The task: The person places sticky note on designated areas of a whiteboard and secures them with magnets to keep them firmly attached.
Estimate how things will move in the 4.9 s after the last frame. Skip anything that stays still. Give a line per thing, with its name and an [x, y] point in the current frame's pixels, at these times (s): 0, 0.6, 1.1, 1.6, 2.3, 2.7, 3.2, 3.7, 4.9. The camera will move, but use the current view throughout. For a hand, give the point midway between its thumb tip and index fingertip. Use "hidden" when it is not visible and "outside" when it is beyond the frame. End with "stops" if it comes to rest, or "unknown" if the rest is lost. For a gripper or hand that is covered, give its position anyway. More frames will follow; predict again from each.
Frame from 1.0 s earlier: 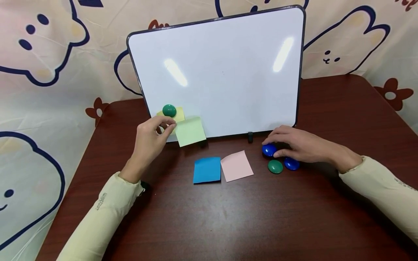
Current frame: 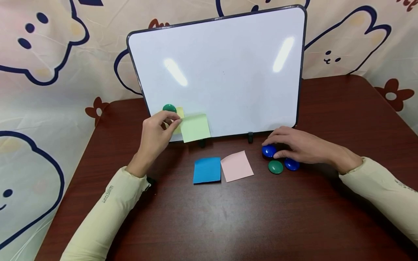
light green sticky note: [195, 128] [196, 126] [198, 124] [200, 123] [201, 119] stops
left hand: [176, 120] [177, 117] [179, 115] [181, 114] [184, 109] stops

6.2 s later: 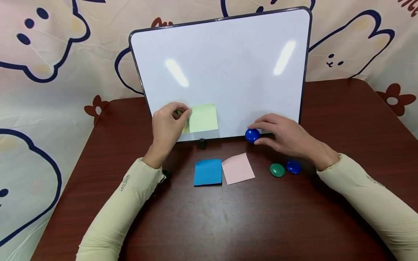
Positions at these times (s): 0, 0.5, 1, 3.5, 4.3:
round blue magnet: [252, 135] [252, 133] [249, 132] [226, 122] [219, 119]
right hand: [248, 138] [248, 135] [246, 134] [222, 124] [215, 120]

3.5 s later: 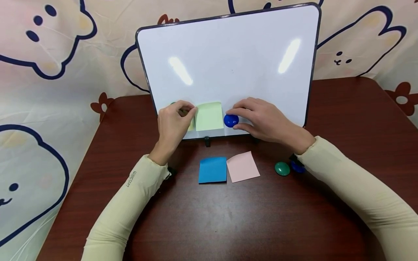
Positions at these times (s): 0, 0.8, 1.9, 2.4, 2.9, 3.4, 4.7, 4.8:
round blue magnet: [231, 120] [225, 117] [216, 111] [213, 110] [212, 107] [209, 106] stops
right hand: [227, 121] [221, 118] [212, 113] [209, 110] [207, 108] [205, 107] [210, 117] [213, 120]

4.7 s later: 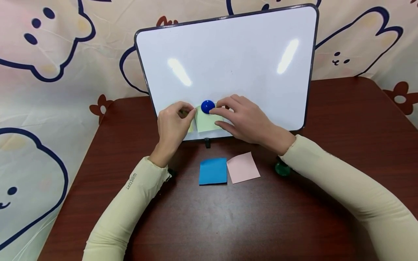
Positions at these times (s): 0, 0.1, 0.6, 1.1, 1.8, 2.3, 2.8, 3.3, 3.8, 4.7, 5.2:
left hand: [190, 109] [190, 108] [191, 109] [191, 110] [192, 118] [200, 145] [192, 161] [197, 165] [199, 163] [197, 162] [197, 160]
right hand: [210, 118] [213, 122] [236, 126] [253, 140] [267, 161] [274, 169] [277, 168] [278, 171] stops

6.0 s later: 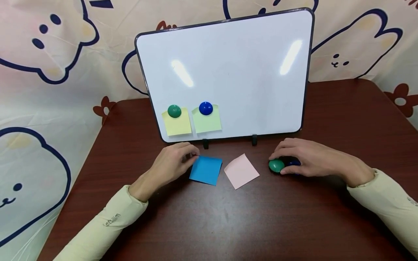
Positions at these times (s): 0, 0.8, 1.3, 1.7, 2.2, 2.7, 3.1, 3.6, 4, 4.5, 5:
blue sticky note: [206, 170] [207, 162] [204, 161] [205, 158] [204, 154] [202, 148] [206, 146] [209, 148] [213, 146] [214, 145] [216, 143]
round green magnet: [276, 165] [277, 164] [277, 165] [277, 164] [277, 164] [277, 164] [276, 163] [273, 162] [272, 161] [272, 154] [272, 153]
left hand: [194, 157] [193, 152] [191, 147] [191, 147] [191, 143] [188, 138] [190, 138] [194, 139] [196, 138] [198, 136] [200, 134]

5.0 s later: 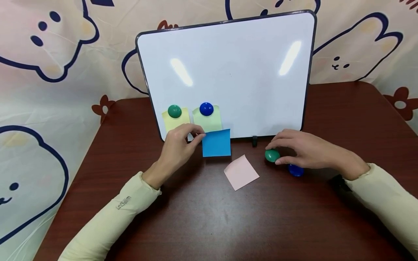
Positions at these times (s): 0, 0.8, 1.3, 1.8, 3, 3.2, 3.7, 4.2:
blue sticky note: [216, 144] [220, 139] [221, 137] [223, 136] [231, 133] stops
left hand: [200, 134] [203, 129] [205, 127] [206, 126] [214, 124] stops

